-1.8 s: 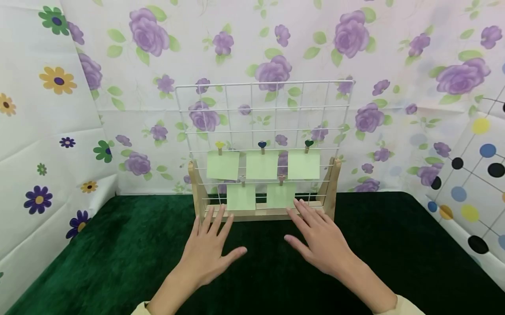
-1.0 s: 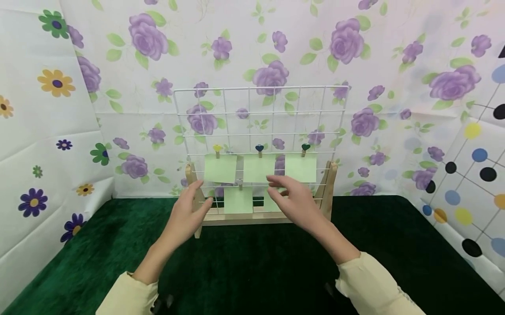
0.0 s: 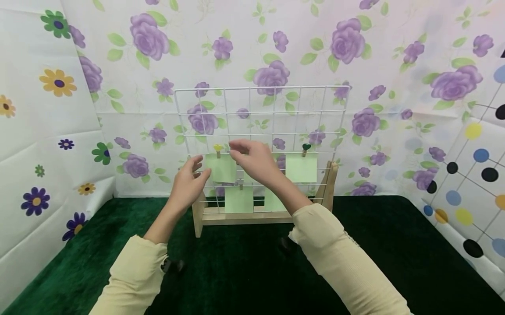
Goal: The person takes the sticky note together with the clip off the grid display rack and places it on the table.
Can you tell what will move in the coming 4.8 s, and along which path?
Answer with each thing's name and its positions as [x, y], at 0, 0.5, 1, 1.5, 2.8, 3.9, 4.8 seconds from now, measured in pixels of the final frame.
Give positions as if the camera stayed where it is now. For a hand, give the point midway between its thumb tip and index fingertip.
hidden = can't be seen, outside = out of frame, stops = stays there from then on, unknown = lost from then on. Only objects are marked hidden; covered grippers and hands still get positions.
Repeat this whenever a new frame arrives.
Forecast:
light green sticky note: [221, 169] [221, 169] [221, 169] [220, 170] [220, 168] [221, 172] [221, 194]
wooden clip with yellow heart: [218, 151] [218, 151] [218, 151] [217, 148] [217, 149] [216, 147] [229, 167]
left hand: [204, 161] [206, 160] [206, 160] [206, 162] [207, 160] [203, 161] [203, 182]
right hand: [226, 148] [221, 145] [217, 143] [215, 144] [211, 147] [211, 142] [224, 164]

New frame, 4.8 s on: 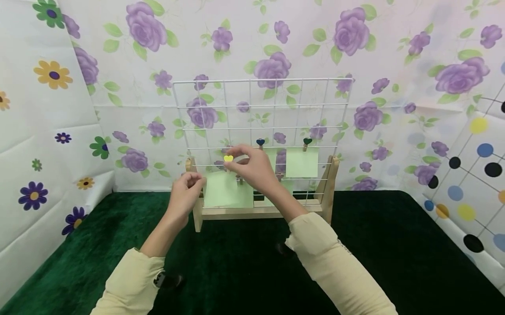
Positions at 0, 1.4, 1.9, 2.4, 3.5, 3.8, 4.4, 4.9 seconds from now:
light green sticky note: [221, 189] [183, 229] [172, 233] [166, 235] [158, 243] [158, 244] [159, 245] [155, 247]
wooden clip with yellow heart: [229, 162] [284, 201] [307, 210] [326, 219] [346, 233] stops
left hand: [203, 177] [176, 209] [162, 216] [155, 221] [147, 228] [148, 229] [148, 227] [157, 218]
right hand: [224, 159] [278, 196] [299, 204] [318, 210] [337, 226] [337, 227] [338, 222] [340, 203]

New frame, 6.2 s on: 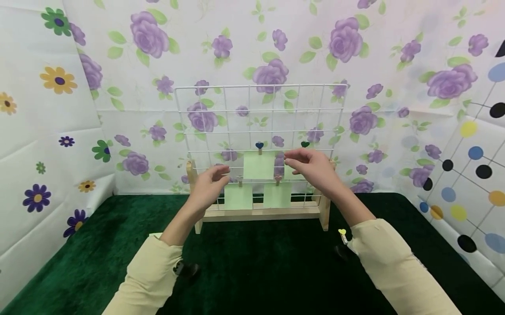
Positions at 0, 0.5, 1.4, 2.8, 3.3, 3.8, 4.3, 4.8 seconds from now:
light green sticky note: [259, 165] [259, 165] [259, 165] [259, 166] [260, 168] [255, 178] [249, 193] [242, 216]
wooden clip with blue heart: [260, 148] [260, 148] [259, 147] [258, 146] [257, 144] [258, 149] [264, 168] [274, 188]
left hand: [227, 172] [240, 163] [243, 158] [246, 156] [246, 158] [241, 166] [235, 180] [228, 201]
right hand: [281, 159] [268, 148] [253, 141] [252, 146] [252, 143] [250, 147] [258, 163] [267, 183]

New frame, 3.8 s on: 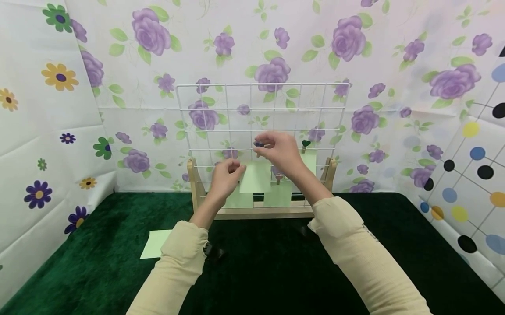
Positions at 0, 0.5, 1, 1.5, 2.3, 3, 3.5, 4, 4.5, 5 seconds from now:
light green sticky note: [256, 177] [249, 192] [243, 214] [229, 227] [204, 238] [197, 240] stops
wooden clip with blue heart: [259, 148] [265, 167] [275, 187] [291, 202] [326, 216] [349, 226] [354, 232] stops
left hand: [242, 165] [235, 179] [229, 199] [212, 213] [191, 223] [183, 228] [182, 229] [181, 230] [181, 225] [183, 219]
right hand: [252, 146] [259, 162] [268, 182] [284, 197] [317, 208] [340, 218] [345, 226] [344, 228] [346, 222] [347, 214]

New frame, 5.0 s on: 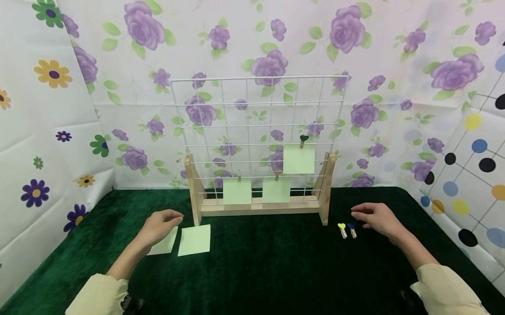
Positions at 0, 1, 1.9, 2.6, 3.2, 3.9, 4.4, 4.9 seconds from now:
left hand: [182, 216] [220, 190] [267, 161] [279, 155] [283, 154] stops
right hand: [346, 210] [328, 164] [307, 138] [300, 137] [296, 137] stops

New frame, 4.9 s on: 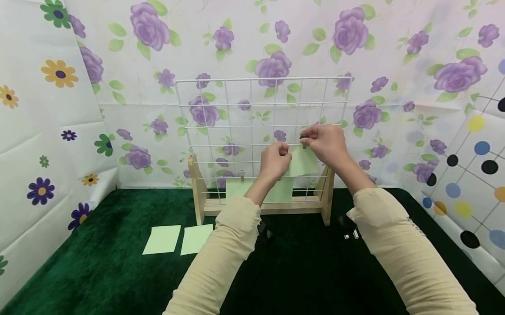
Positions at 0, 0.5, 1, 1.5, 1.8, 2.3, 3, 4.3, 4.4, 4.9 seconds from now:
light green sticky note: [302, 161] [303, 165] [294, 177] [281, 199] [265, 214] [249, 222] [234, 231] [232, 235] stops
wooden clip with green heart: [304, 141] [302, 137] [303, 144] [309, 161] [315, 174] [324, 187] [345, 203] [365, 230] stops
left hand: [286, 152] [286, 155] [279, 165] [265, 186] [250, 200] [235, 208] [220, 217] [216, 223] stops
right hand: [297, 139] [296, 134] [297, 143] [302, 159] [307, 170] [316, 182] [338, 197] [355, 223] stops

